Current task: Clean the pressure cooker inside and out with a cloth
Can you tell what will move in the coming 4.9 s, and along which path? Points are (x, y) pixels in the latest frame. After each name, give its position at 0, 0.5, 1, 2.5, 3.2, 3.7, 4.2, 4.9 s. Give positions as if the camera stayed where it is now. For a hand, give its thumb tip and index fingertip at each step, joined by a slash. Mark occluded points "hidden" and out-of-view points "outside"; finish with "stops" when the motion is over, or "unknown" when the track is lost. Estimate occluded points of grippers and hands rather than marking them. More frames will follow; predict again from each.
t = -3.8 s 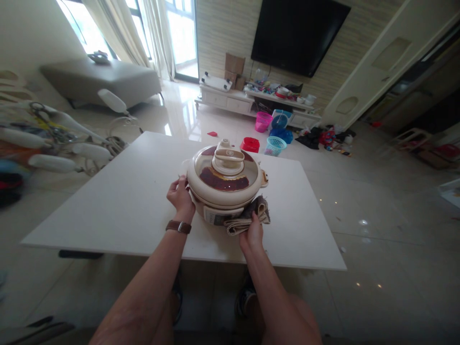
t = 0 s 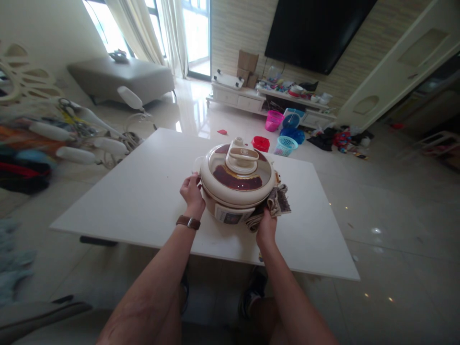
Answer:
cream and brown pressure cooker: (237, 182) (237, 181) (237, 181) (237, 181) (241, 182) (247, 175) stops
brown patterned cloth: (271, 205) (261, 214) (273, 209) (281, 189) (275, 215) (282, 204) (268, 212) (252, 209)
left hand: (197, 173)/(197, 177) (197, 173)/(197, 178) (197, 173)/(197, 178) (242, 228)/(215, 207) (236, 215)/(204, 187) (230, 202)/(216, 176) (222, 196)/(215, 178) (215, 182)/(216, 178)
right hand: (265, 204)/(266, 201) (260, 211)/(259, 207) (275, 208)/(277, 203) (284, 190)/(278, 182) (280, 215)/(277, 208) (286, 199)/(282, 193) (273, 209)/(268, 201) (257, 207)/(256, 203)

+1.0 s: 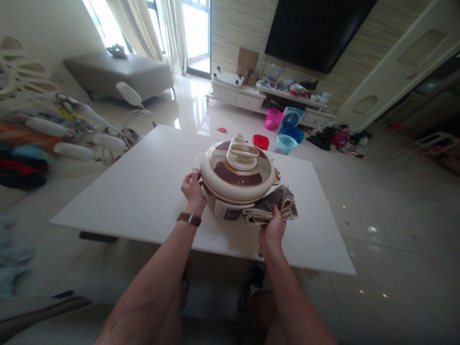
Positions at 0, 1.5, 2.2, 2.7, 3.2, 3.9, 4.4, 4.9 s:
cream and brown pressure cooker: (237, 178) (237, 178) (241, 180) (247, 173) (247, 172) (247, 170) (251, 169) (251, 169)
brown patterned cloth: (272, 206) (281, 187) (274, 212) (281, 201) (267, 209) (252, 205) (241, 227) (239, 192)
left hand: (198, 169)/(198, 175) (242, 224)/(215, 203) (236, 211)/(205, 184) (230, 198)/(217, 173) (222, 193)/(216, 175) (215, 179)/(216, 175) (231, 199)/(236, 213) unknown
right hand: (275, 205)/(277, 200) (283, 187)/(278, 180) (279, 212)/(277, 205) (285, 197)/(282, 190) (273, 205)/(267, 198) (257, 204)/(256, 200) (256, 217)/(257, 214) (264, 207)/(258, 206)

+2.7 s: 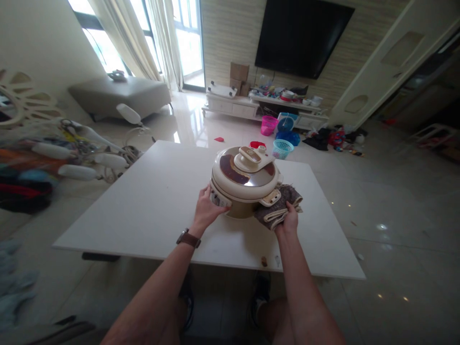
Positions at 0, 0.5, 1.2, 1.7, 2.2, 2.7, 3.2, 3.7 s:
brown patterned cloth: (280, 207) (267, 216) (251, 214) (241, 237) (236, 202) (231, 164) (228, 171) (221, 172)
left hand: (229, 208)/(215, 184) (221, 203)/(214, 186) (213, 190)/(215, 186) (230, 210)/(235, 223) unknown
right hand: (284, 202)/(280, 196) (272, 212)/(266, 205) (256, 212)/(255, 208) (256, 226)/(256, 222) (262, 215)/(256, 215) (265, 218)/(259, 217) (266, 216)/(263, 215) (266, 221)/(265, 220)

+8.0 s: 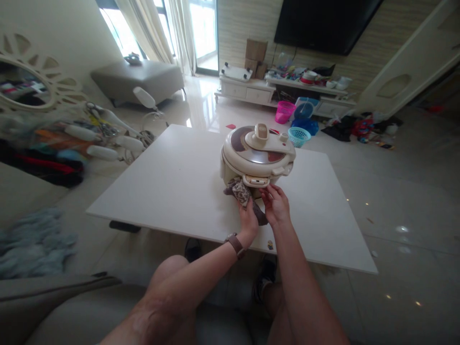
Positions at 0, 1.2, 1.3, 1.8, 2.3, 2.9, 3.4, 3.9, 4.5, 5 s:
brown patterned cloth: (243, 196) (246, 198) (240, 194) (227, 187) (227, 186) (227, 187) (226, 184) (199, 160) (236, 194) (304, 182)
left hand: (250, 197)/(247, 191) (251, 197)/(245, 192) (245, 194)/(239, 191) (227, 181)/(230, 180) (227, 182)/(230, 180) (227, 181)/(231, 180) (225, 180)/(229, 179) (188, 162)/(198, 153) (218, 174)/(226, 172) (227, 180)/(231, 186)
right hand: (265, 184)/(271, 186) (265, 184)/(270, 185) (265, 185)/(270, 184) (265, 184)/(270, 185) (266, 183)/(268, 187) (265, 184)/(261, 185) (264, 187)/(259, 187) (282, 188)/(275, 191) (261, 198)/(254, 194) (314, 184)/(304, 178)

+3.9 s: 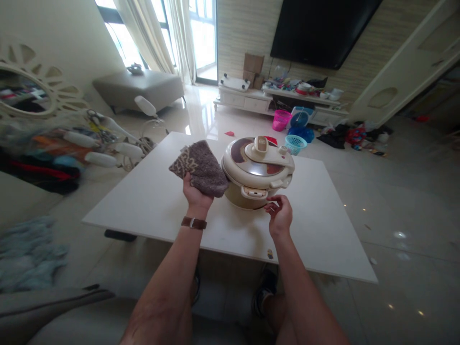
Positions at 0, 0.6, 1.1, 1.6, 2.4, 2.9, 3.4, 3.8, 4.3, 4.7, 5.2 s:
cream and brown pressure cooker: (257, 172) (257, 172) (257, 172) (240, 172) (249, 173) (247, 174) (253, 172) stops
brown patterned cloth: (200, 169) (236, 203) (302, 192) (262, 169) (271, 141) (254, 145) (264, 170) (277, 177) (280, 183) (282, 183) (261, 184)
left hand: (189, 171)/(199, 162) (219, 182)/(227, 181) (228, 189)/(232, 195) (249, 191)/(250, 197) (250, 192)/(250, 198) (250, 192)/(250, 199) (213, 182)/(220, 188) (222, 185)/(226, 189) (234, 187)/(237, 190) (233, 186)/(236, 190) (231, 186)/(231, 190)
right hand: (281, 197)/(275, 199) (261, 207)/(254, 203) (312, 194)/(303, 188) (254, 188)/(249, 165) (271, 140)/(271, 142) (257, 147)/(256, 137) (266, 190)/(257, 172) (271, 198)/(278, 180) (271, 202)/(280, 185) (273, 200)/(283, 183) (251, 203)/(248, 183)

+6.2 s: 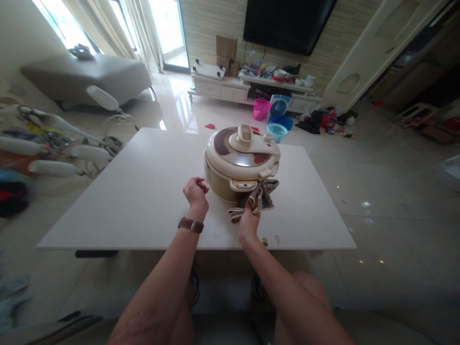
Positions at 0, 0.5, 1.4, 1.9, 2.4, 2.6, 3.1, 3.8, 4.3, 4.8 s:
cream and brown pressure cooker: (241, 163) (241, 163) (241, 163) (241, 163) (241, 163) (241, 163) (242, 162) (240, 163) (219, 162) (219, 162)
brown patterned cloth: (257, 199) (261, 199) (270, 191) (259, 199) (258, 197) (269, 189) (282, 189) (278, 189) (272, 190) (272, 191)
left hand: (199, 180)/(201, 181) (195, 179)/(198, 181) (202, 180)/(204, 182) (202, 181)/(204, 182) (199, 180)/(201, 182) (202, 180)/(203, 182) (241, 188)/(244, 191) (240, 186)/(241, 192) (187, 174)/(191, 180) (234, 178)/(240, 189)
right hand: (249, 199)/(250, 198) (262, 193)/(259, 192) (275, 189)/(276, 185) (257, 195)/(256, 192) (261, 192)/(260, 188) (270, 187)/(272, 184) (283, 186)/(283, 185) (280, 186)/(280, 185) stops

